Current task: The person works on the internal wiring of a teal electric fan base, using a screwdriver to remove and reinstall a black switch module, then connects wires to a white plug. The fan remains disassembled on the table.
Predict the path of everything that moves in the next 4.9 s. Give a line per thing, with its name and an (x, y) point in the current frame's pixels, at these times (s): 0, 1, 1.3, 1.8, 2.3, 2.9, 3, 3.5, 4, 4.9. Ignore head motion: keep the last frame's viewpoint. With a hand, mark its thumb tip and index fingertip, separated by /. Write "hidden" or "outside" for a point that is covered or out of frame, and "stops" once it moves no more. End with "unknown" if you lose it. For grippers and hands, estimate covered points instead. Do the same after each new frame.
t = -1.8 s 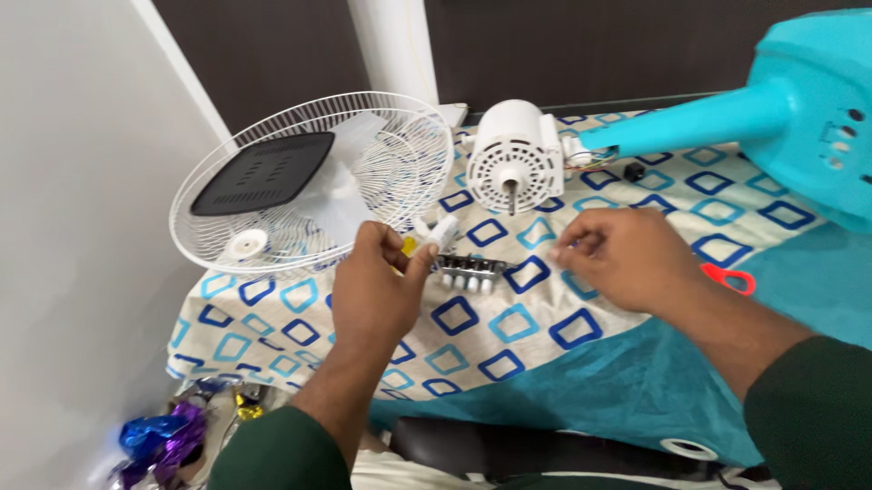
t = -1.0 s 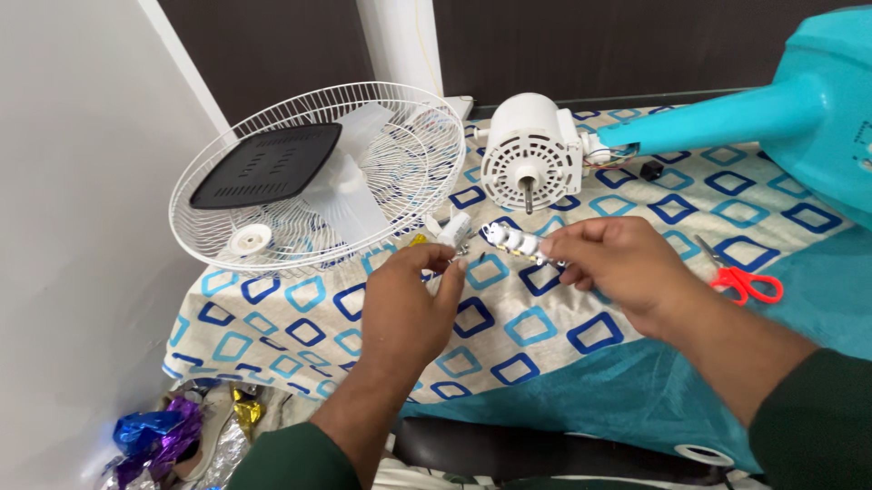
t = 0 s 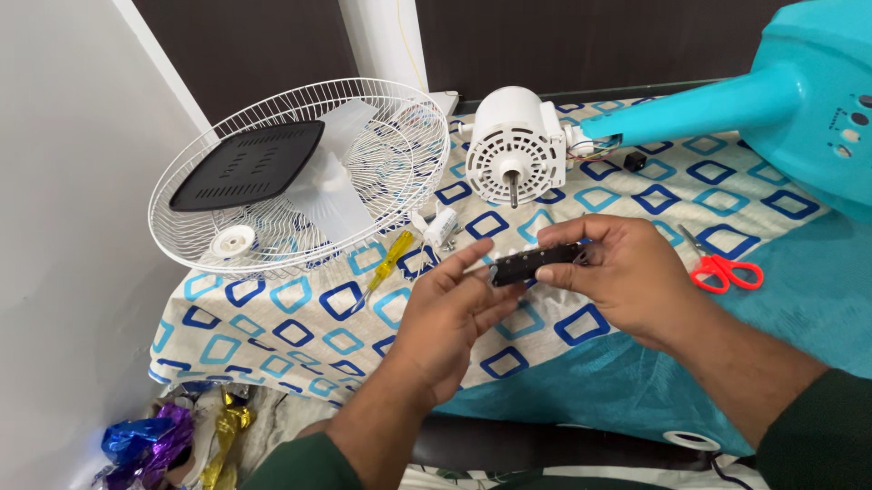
black switch module with white buttons: (535, 263) (336, 225) (333, 228) (333, 231) (332, 233) (330, 235) (330, 234) (324, 239) (390, 225) (592, 210)
left hand: (491, 272)/(493, 247) (334, 241)/(309, 223) (331, 246)/(306, 227) (332, 248)/(307, 231) (329, 251)/(306, 233) (329, 253)/(305, 235) (327, 253)/(305, 235) (322, 257)/(299, 238) (387, 242)/(366, 223) (600, 239)/(572, 191)
right hand: (544, 278)/(539, 248) (445, 263)/(448, 244) (454, 268)/(455, 247) (444, 265)/(441, 249) (451, 238)/(452, 234) (434, 278)/(435, 269) (426, 292)/(429, 277) (423, 275)/(430, 272) (544, 212)/(506, 217) (637, 198)/(638, 229)

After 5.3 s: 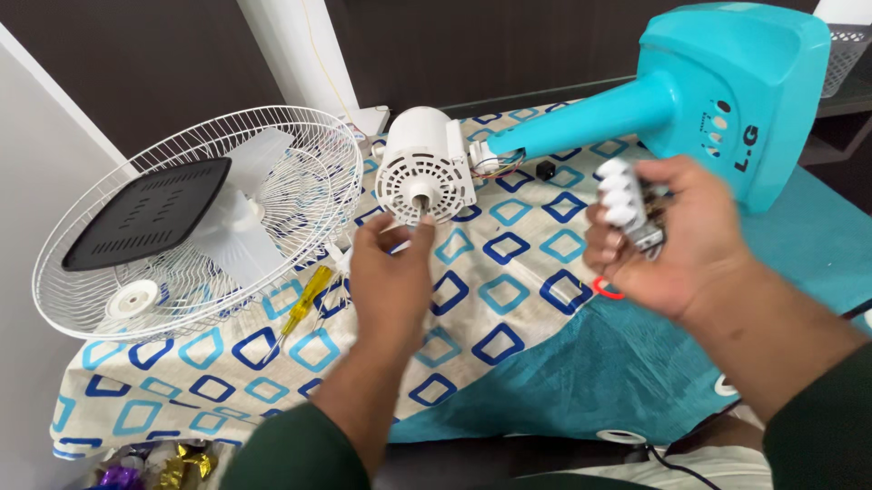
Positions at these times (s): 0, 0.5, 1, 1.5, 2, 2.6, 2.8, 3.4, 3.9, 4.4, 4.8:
black switch module with white buttons: (632, 207) (814, 149) (800, 138) (749, 196) (706, 212) (587, 210) (571, 225) (728, 203) (699, 173) (673, 166) (665, 176)
teal fan base with white motor: (668, 103) (657, 104) (670, 104) (695, 130) (681, 145) (636, 147) (638, 148) (636, 165) (636, 169) (632, 173) (613, 182)
left hand: (436, 228)/(404, 220) (446, 199)/(440, 220) (430, 159)/(418, 191) (457, 123)/(438, 153) (452, 143)/(425, 146) (493, 140)/(504, 155) (526, 172)/(550, 181) (494, 138)/(523, 159) (598, 247)/(556, 191) (561, 244)/(541, 205) (528, 245)/(514, 215)
right hand: (642, 165)/(612, 184) (828, 89)/(799, 112) (730, 139)/(742, 139) (676, 191)/(718, 191) (632, 206)/(663, 199) (530, 219)/(579, 218) (529, 243)/(569, 220) (671, 216)/(703, 199) (642, 185)/(686, 214) (633, 199)/(643, 201) (620, 209)/(634, 213)

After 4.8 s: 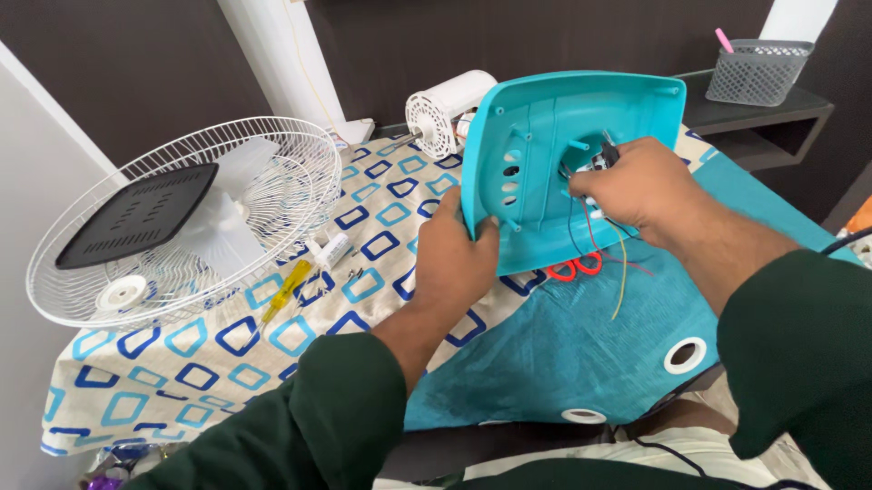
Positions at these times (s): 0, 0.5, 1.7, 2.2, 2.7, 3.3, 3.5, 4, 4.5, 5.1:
black switch module with white buttons: (606, 158) (590, 194) (451, 258) (467, 224) (453, 221) (449, 228) (448, 227) (441, 231) stops
teal fan base with white motor: (565, 166) (536, 179) (512, 186) (512, 186) (518, 188) (514, 197) stops
small metal screw: hidden hidden hidden hidden hidden hidden hidden hidden (471, 281) (442, 283)
left hand: (490, 218)/(477, 193) (449, 229)/(440, 197) (465, 285)/(439, 235) (457, 270)/(401, 225) (448, 241)/(415, 189) (455, 216)/(426, 209) (455, 216)/(423, 205) (402, 209)/(368, 196) (469, 303)/(461, 274) (435, 282)/(434, 285)
right hand: (570, 188)/(584, 192) (564, 223)/(592, 226) (487, 206)/(458, 234) (474, 226)/(466, 224) (458, 231)/(468, 233) (459, 243)/(481, 242) (463, 246)/(478, 244) (526, 187)/(485, 233) (558, 184)/(438, 239) (458, 273)/(434, 259)

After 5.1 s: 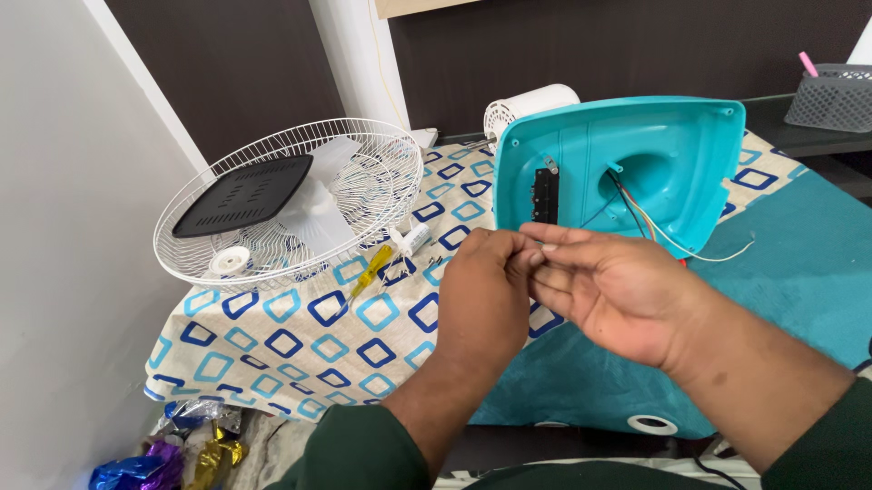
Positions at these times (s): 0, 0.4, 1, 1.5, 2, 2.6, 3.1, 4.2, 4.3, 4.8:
small metal screw: (537, 249) (543, 248) (554, 168) (551, 162) stops
left hand: (531, 247)/(527, 252) (544, 249)/(554, 269) (466, 178)/(460, 184) (554, 196)/(491, 156) (553, 197)/(498, 171) (555, 196)/(509, 181) (551, 204)/(520, 200) (553, 210)/(510, 204) (547, 209)/(497, 195) (377, 270)/(359, 269)
right hand: (552, 241)/(523, 233) (554, 252)/(539, 247) (559, 174)/(558, 171) (555, 167)/(555, 163) (549, 159)/(553, 160) (550, 160)/(549, 164) (554, 162)/(552, 160) (553, 168)/(553, 159) (553, 170)/(564, 154) (432, 293)/(451, 298)

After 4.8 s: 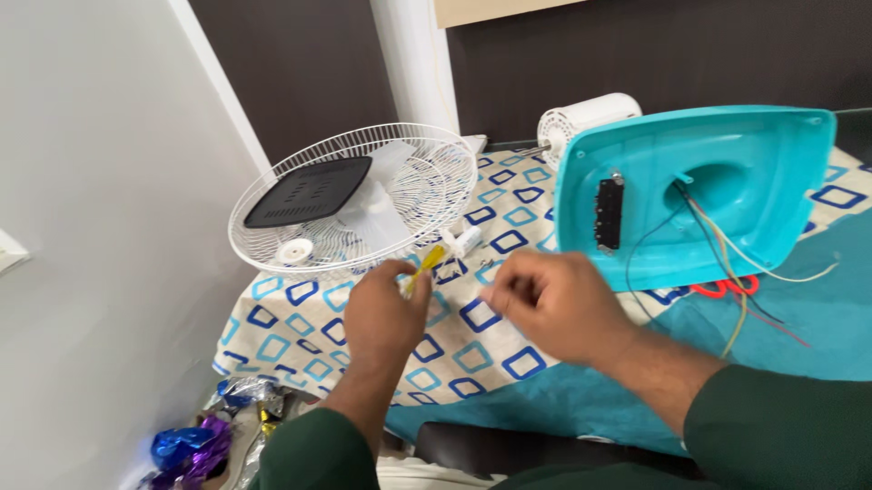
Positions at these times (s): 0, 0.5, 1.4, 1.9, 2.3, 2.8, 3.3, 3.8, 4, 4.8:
yellow screwdriver: (424, 268) (395, 287) (643, 221) (648, 203) (642, 205) (649, 228) (638, 221) (636, 225) (631, 219) (630, 217)
left hand: (431, 272)/(413, 270) (367, 306)/(362, 316) (614, 195)/(578, 167) (618, 197)/(570, 176) (621, 197)/(583, 188) (621, 199)/(575, 193) stops
right hand: (486, 298)/(504, 304) (501, 335)/(506, 332) (658, 220)/(627, 257) (646, 211)/(638, 228) (640, 211)/(627, 233) (639, 206)/(643, 231) (632, 198)/(622, 216) (642, 200)/(626, 222) (648, 206)/(613, 223) (642, 205)/(607, 219)

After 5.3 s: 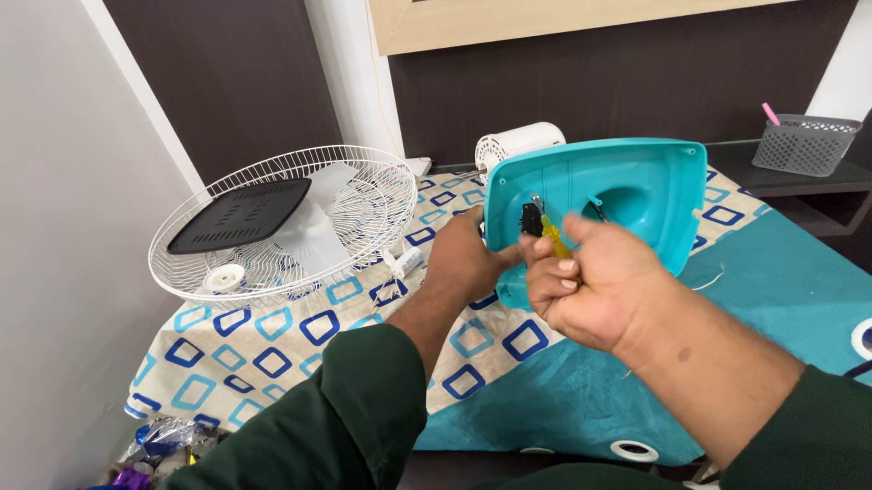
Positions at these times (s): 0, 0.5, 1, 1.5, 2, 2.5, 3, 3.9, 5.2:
yellow screwdriver: (553, 237) (552, 240) (555, 244) (556, 245) (587, 278) (567, 316) (568, 314) (593, 276) (586, 276)
small metal screw: hidden hidden hidden hidden hidden (516, 335) (529, 334) (539, 273) (535, 269)
left hand: (533, 255)/(506, 228) (532, 254)/(502, 225) (531, 256)/(498, 224) (531, 254)/(502, 221) (513, 246)/(474, 235) (467, 277)/(536, 308) (467, 266)/(511, 301) (531, 276)/(510, 251) (535, 278)/(522, 262)
right hand: (570, 217)/(533, 242) (553, 220)/(534, 248) (554, 217)/(544, 240) (555, 215)/(537, 239) (593, 224)/(578, 277) (524, 339)/(524, 323) (532, 337)/(533, 330) (547, 281)/(547, 277) (542, 273)/(545, 276)

